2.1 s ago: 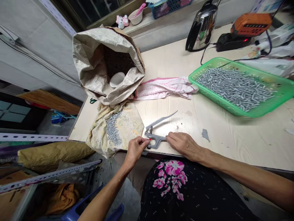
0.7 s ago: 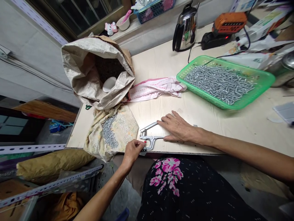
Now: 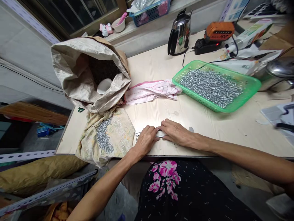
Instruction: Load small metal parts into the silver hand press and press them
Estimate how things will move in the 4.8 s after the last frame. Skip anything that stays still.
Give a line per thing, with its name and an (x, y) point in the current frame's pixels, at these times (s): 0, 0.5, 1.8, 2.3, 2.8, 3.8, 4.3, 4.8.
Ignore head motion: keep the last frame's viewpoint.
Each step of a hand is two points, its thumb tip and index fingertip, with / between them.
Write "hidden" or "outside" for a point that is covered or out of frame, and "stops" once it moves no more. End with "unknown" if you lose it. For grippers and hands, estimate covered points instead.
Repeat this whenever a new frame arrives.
silver hand press: (157, 134) (146, 134) (149, 141) (150, 142) (147, 141) (148, 142) (151, 141) (157, 134)
small metal pin: hidden hidden hidden (116, 127) (141, 147) (142, 148) hidden hidden
left hand: (160, 138)/(159, 132) (161, 142)/(161, 131) (113, 128)/(115, 127) (116, 127)/(117, 128) (140, 145)/(141, 148) (142, 147)/(140, 153) (151, 147)/(149, 136) (159, 137)/(158, 134)
right hand: (162, 135)/(162, 134) (162, 136)/(159, 127) unknown

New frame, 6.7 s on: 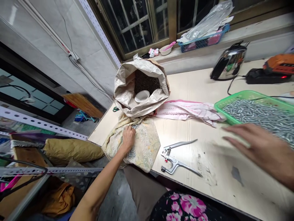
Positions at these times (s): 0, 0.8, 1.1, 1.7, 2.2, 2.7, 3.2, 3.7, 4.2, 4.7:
silver hand press: (174, 161) (174, 160) (175, 160) (174, 161) (175, 162) (176, 162) (181, 161) (186, 155) (172, 161) (171, 164)
small metal pin: hidden (147, 137) (166, 163) (166, 164) (166, 166) (166, 166) hidden hidden hidden hidden
left hand: (133, 131)/(134, 133) (147, 138)/(148, 137) (167, 161)/(164, 162) (167, 163)/(164, 166) (167, 163)/(164, 167) (166, 163)/(164, 167) (188, 171)/(195, 154) (189, 159)/(186, 157) (203, 189)/(202, 173) (205, 198)/(196, 181)
right hand: (228, 140)/(222, 129) (185, 165)/(186, 168) (189, 166)/(188, 172) (191, 167)/(189, 172) (189, 172)/(187, 143) (192, 169)/(186, 147) (192, 173)/(189, 150) (193, 157)/(195, 161) (194, 146)/(195, 147) (165, 167)/(167, 168)

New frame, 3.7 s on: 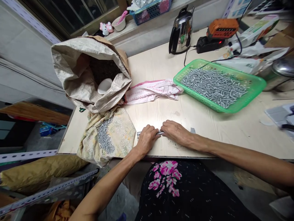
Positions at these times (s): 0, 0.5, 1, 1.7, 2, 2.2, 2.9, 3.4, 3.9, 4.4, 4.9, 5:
silver hand press: (158, 133) (147, 143) (147, 146) (148, 145) (148, 145) (148, 145) (148, 145) (148, 145) (148, 145) (147, 143) stops
small metal pin: hidden hidden hidden hidden hidden hidden hidden hidden hidden (135, 144) (142, 148) (142, 148)
left hand: (160, 135)/(158, 135) (172, 155)/(170, 143) (174, 161)/(168, 150) (102, 139)/(102, 134) (95, 152)/(81, 152) (96, 156)/(96, 155) (109, 148)/(100, 142) (124, 144)/(117, 136) (128, 136)/(128, 136) (133, 144)/(134, 145) (143, 147)/(142, 150) (143, 147)/(142, 150)
right hand: (163, 133)/(164, 135) (161, 124)/(163, 124) (141, 151)/(143, 150) (163, 104)/(163, 102) unknown

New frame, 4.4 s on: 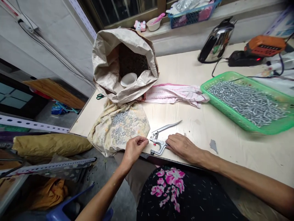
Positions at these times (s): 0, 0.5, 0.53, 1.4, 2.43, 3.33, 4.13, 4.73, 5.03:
silver hand press: (161, 142) (160, 142) (160, 141) (162, 141) (172, 134) (164, 134) (162, 141) stops
small metal pin: (148, 141) (154, 147) (154, 146) (154, 147) hidden hidden hidden hidden hidden
small metal pin: hidden hidden hidden hidden hidden hidden (150, 132) (156, 145) (157, 147)
left hand: (147, 140)/(147, 141) (157, 145)/(154, 148) (156, 146)/(154, 149) (156, 146)/(152, 151) (173, 137)/(172, 136) (163, 148)/(165, 148) (150, 132)/(150, 133) (158, 145)/(155, 146) (157, 146)/(154, 149)
right hand: (167, 145)/(170, 148) (172, 142)/(170, 147) (172, 142)/(170, 146) (174, 144)/(168, 127) (177, 135)/(179, 136) (156, 144)/(158, 145) (220, 106)/(215, 99) (177, 143)/(176, 147) (177, 142)/(176, 147)

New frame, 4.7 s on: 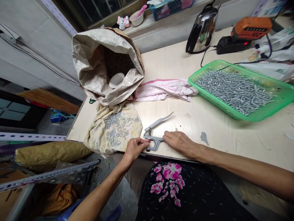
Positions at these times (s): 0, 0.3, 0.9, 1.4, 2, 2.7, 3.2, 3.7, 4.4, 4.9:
silver hand press: (154, 138) (155, 139) (156, 137) (156, 137) (156, 137) (156, 137) (156, 136) (156, 136) (165, 133) (158, 129)
left hand: (150, 143)/(148, 144) (149, 145)/(148, 148) (145, 143)/(147, 145) (147, 142)/(146, 143) (154, 142)/(149, 144) (155, 143)/(148, 145) (155, 143)/(148, 145) (152, 142)/(147, 146) (167, 136)/(167, 132) (171, 135)/(173, 127)
right hand: (169, 139)/(167, 144) (168, 138)/(168, 144) (170, 136)/(168, 141) (170, 136)/(168, 141) (169, 137)/(168, 142) (166, 145)/(164, 133) (167, 140)/(162, 121) (170, 140)/(168, 126) (173, 135)/(173, 133) (176, 128)/(176, 124)

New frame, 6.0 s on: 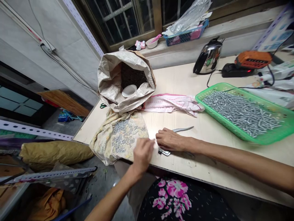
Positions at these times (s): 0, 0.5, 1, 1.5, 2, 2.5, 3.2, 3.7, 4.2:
silver hand press: (167, 144) (167, 145) (167, 143) (168, 144) (168, 145) (168, 145) (168, 144) (177, 142) (176, 142)
small metal pin: hidden hidden (147, 130) (163, 147) (162, 148) (161, 149) hidden hidden hidden
left hand: (153, 146)/(156, 143) (143, 128)/(143, 130) (148, 131)/(147, 131) (164, 146)/(161, 147) (163, 148)/(160, 150) (163, 148)/(159, 151) (165, 146)/(162, 144) (178, 147)/(181, 139) (177, 147)/(180, 140)
right hand: (159, 145)/(161, 146) (215, 112)/(210, 108) (178, 147)/(179, 147) (183, 148)/(180, 151) (182, 147)/(180, 152) (179, 149)/(179, 149) (181, 149)/(177, 132) (186, 149)/(187, 142) (185, 148)/(185, 141)

